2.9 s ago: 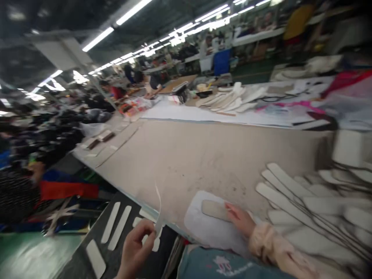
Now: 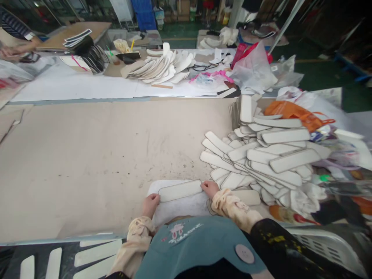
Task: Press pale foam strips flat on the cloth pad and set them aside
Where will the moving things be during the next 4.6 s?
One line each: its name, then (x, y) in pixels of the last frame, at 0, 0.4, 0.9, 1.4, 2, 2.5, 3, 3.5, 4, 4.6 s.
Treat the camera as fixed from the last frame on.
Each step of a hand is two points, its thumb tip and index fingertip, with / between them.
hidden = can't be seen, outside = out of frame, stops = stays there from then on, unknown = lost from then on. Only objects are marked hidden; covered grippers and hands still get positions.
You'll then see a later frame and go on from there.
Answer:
right hand: (202, 185)/(202, 188) (202, 185)/(202, 188) (201, 185)/(202, 188) (201, 185)/(202, 187) (201, 185)/(202, 188) (201, 185)/(202, 188) (201, 183)/(204, 185) (180, 209)/(176, 191) (192, 200)/(190, 184) (193, 200)/(191, 185)

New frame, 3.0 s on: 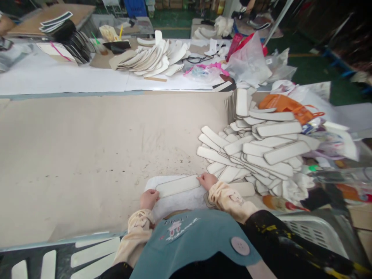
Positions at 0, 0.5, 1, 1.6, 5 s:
pale foam strip: (93, 269) (93, 269) (93, 269) (93, 269) (88, 277)
right hand: (198, 177)/(202, 179) (178, 203)/(173, 186) (190, 194)/(188, 179) (190, 194)/(188, 179) unknown

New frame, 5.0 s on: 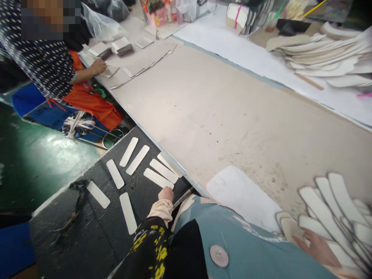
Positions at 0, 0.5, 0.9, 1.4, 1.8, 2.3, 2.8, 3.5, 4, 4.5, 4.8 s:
pale foam strip: (158, 179) (158, 180) (172, 180) (205, 183) (271, 202) (279, 206) (305, 204) (271, 200) (263, 197) stops
tan backing strip: hidden (290, 232) (248, 193) (249, 193) (263, 191) (263, 191) (286, 207) hidden hidden hidden hidden
left hand: (172, 190)/(171, 192) (166, 185)/(164, 187) unknown

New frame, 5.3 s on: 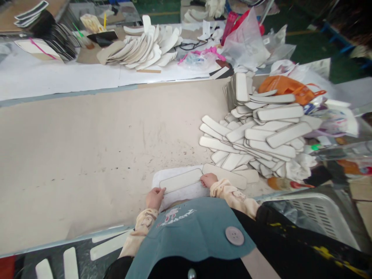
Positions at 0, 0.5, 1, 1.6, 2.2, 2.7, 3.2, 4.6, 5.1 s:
pale foam strip: (181, 181) (181, 181) (180, 182) (181, 182) (181, 182) (181, 182) (181, 182) (224, 146) hidden
left hand: (164, 188)/(163, 193) (164, 188)/(162, 193) (164, 188)/(161, 193) (165, 188)/(162, 195) (160, 191)/(158, 193) (187, 192)/(183, 179) (172, 195)/(166, 183) unknown
right hand: (202, 179)/(201, 182) (202, 179)/(201, 182) (201, 179)/(202, 183) (178, 199)/(172, 185) unknown

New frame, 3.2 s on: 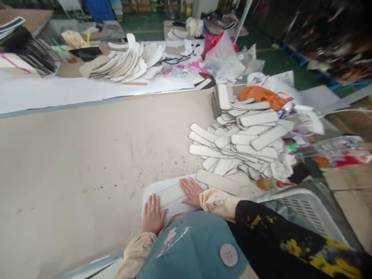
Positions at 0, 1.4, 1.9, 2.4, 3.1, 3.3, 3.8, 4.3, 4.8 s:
pale foam strip: (173, 195) (212, 153) hidden hidden hidden hidden hidden hidden hidden
pale foam strip: (108, 273) (108, 273) (108, 273) (108, 273) outside outside outside (156, 226) (177, 196)
tan backing strip: (218, 182) (218, 182) (217, 182) (206, 190) (179, 193) (177, 194) (173, 201) (170, 198) hidden
right hand: (181, 203)/(178, 185) (229, 153)/(225, 152) (222, 187)/(221, 173) (210, 190)/(204, 188) (191, 204)/(185, 197) (192, 202)/(187, 196) (167, 206)/(164, 201) (180, 195)/(183, 196) (196, 187)/(198, 189)

